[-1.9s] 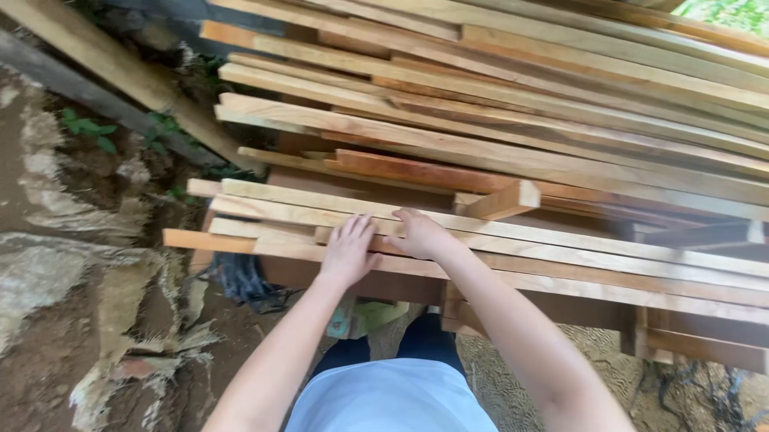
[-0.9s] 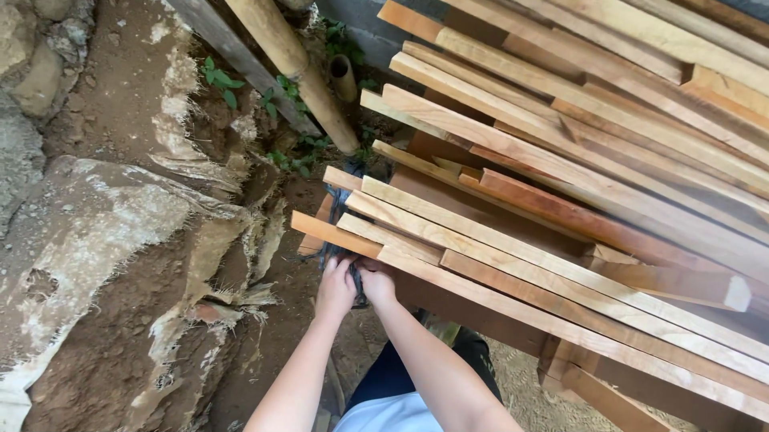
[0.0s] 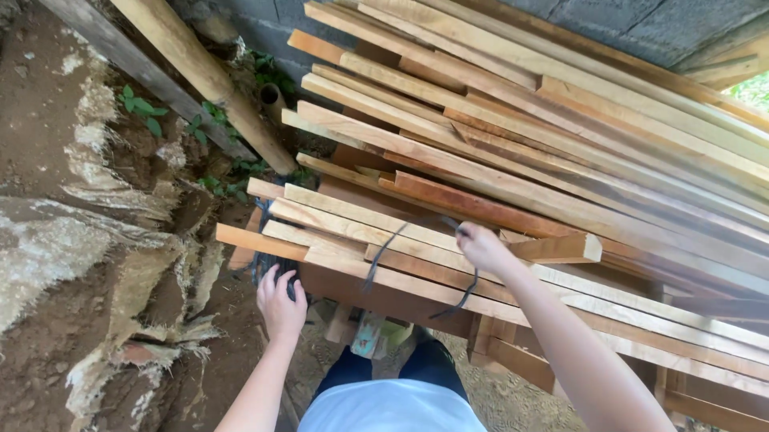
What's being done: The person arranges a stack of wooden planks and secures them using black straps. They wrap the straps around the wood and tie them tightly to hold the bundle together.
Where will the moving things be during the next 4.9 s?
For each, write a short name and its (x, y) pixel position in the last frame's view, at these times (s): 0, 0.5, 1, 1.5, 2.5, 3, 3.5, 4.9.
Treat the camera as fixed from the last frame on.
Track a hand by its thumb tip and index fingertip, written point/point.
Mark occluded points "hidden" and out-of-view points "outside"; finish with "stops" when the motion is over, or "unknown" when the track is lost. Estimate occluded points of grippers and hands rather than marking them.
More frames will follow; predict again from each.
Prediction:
black plastic strap: (473, 274) (396, 212) (416, 271) (436, 332) (481, 231) (495, 239) (475, 238) (458, 264)
left hand: (298, 284)/(296, 273) (390, 295)/(398, 289) (401, 291)/(413, 281) (438, 317)/(442, 314) (478, 325)/(480, 326) (513, 289)/(506, 298) (483, 247)/(480, 256) (469, 233)/(455, 239)
right hand: (457, 240)/(454, 240) (444, 226)/(441, 221) (437, 221)/(453, 239) (464, 233)/(479, 233) (477, 243)/(470, 242) (482, 242)/(474, 245) (485, 233)/(470, 226) (464, 249)/(466, 255)

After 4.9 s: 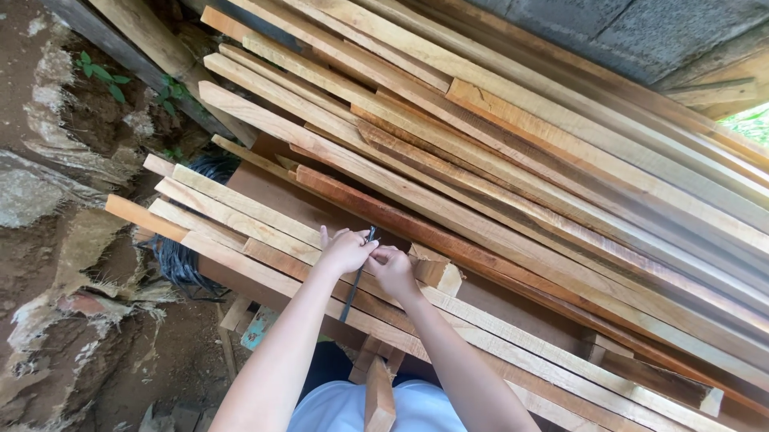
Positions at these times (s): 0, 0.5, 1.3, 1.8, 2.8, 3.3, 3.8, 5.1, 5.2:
black plastic strap: (358, 274) (364, 271) (366, 264) stops
left hand: (375, 243)/(367, 247) (362, 258)/(367, 256) (366, 249)/(369, 249) (368, 253)/(370, 252) (367, 256)/(362, 258) (366, 262)/(365, 260) (370, 263)/(369, 261) (370, 257)/(370, 256) (369, 256)/(370, 256)
right hand: (364, 259)/(366, 265) (373, 251)/(368, 262) (371, 250)/(369, 261) (374, 248)/(369, 260) (368, 264)/(364, 253) (374, 262)/(367, 254) (374, 263)/(366, 257) (383, 264)/(375, 259) (383, 264)/(376, 257)

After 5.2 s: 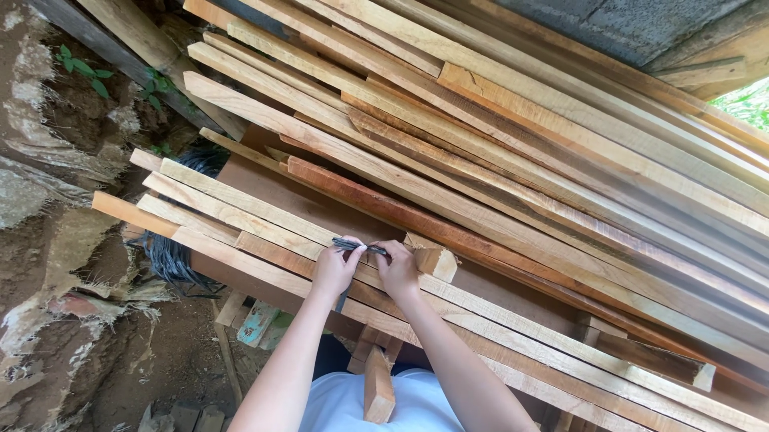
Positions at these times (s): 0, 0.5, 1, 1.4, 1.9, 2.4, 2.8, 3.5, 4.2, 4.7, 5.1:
left hand: (363, 249)/(364, 248) (364, 249)/(363, 246) (363, 248)/(363, 248) (362, 248)/(360, 249) (363, 248)/(359, 250) (368, 253)/(366, 249) (364, 266)/(366, 267) (354, 267)/(347, 242) (354, 271)/(350, 253) (345, 256)/(342, 256) (365, 259)/(361, 277)
right hand: (378, 256)/(371, 249) (370, 256)/(371, 250) (377, 249)/(376, 251) (359, 260)/(374, 235) (367, 261)/(366, 244) (377, 241)/(374, 240) (373, 240)/(375, 241) stops

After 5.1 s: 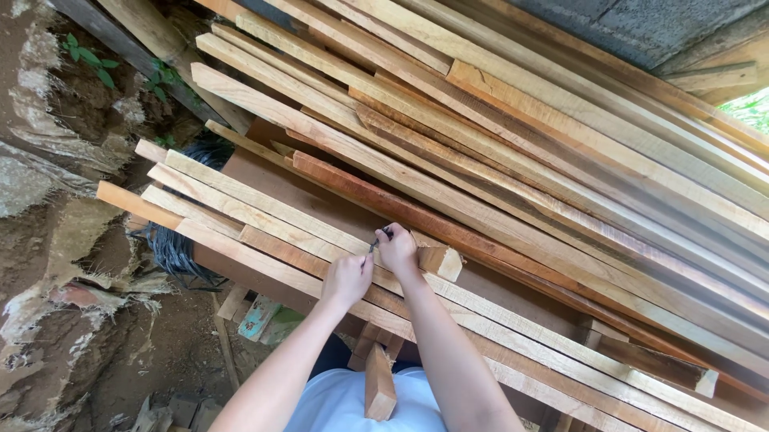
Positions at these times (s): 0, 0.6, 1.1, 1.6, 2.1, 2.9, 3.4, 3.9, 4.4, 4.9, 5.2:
left hand: (372, 255)/(367, 273) (373, 265)/(368, 282) (375, 264)/(370, 281) (375, 247)/(378, 263) (362, 276)/(373, 266) (361, 251)/(356, 255) (356, 262)/(353, 266) (358, 259)/(350, 252) (356, 257)/(352, 257) (373, 245)/(362, 259) (371, 225)/(378, 241)
right hand: (379, 232)/(382, 235) (380, 242)/(405, 231) (372, 243)/(374, 245) stops

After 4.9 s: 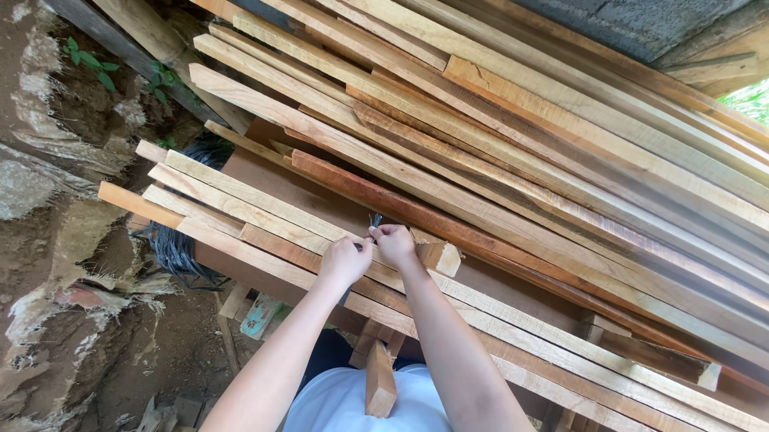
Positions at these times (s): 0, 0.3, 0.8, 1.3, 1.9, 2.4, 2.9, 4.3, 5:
left hand: (369, 242)/(360, 256) (368, 222)/(374, 237) (362, 258)/(367, 277) (345, 273)/(359, 259) (350, 248)/(349, 249) (367, 248)/(363, 267) (371, 250)/(364, 267) (367, 252)/(363, 272) (368, 254)/(366, 274)

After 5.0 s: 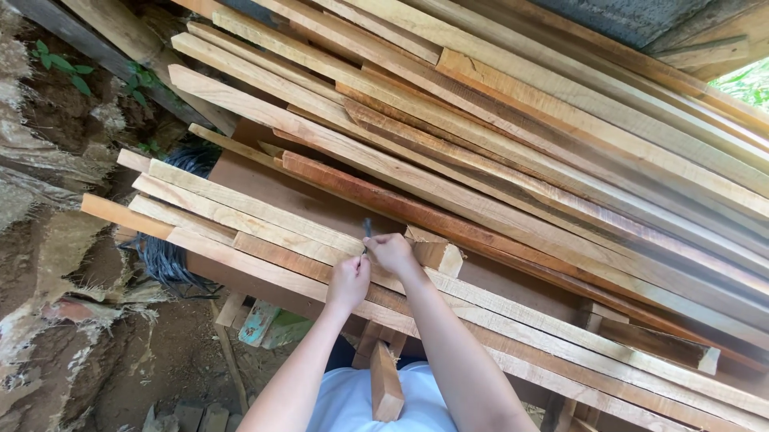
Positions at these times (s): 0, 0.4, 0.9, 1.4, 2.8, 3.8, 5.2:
left hand: (365, 258)/(364, 278) (365, 259)/(363, 280) (365, 259)/(364, 281) (365, 259)/(364, 281) (355, 236)/(357, 256) (376, 198)/(371, 211) (363, 234)/(364, 234)
right hand: (366, 243)/(366, 244) (365, 245)/(372, 247) (374, 242)/(376, 238) (382, 254)/(380, 252) (377, 215)/(366, 229) (367, 237)/(362, 236) (368, 231)/(364, 235)

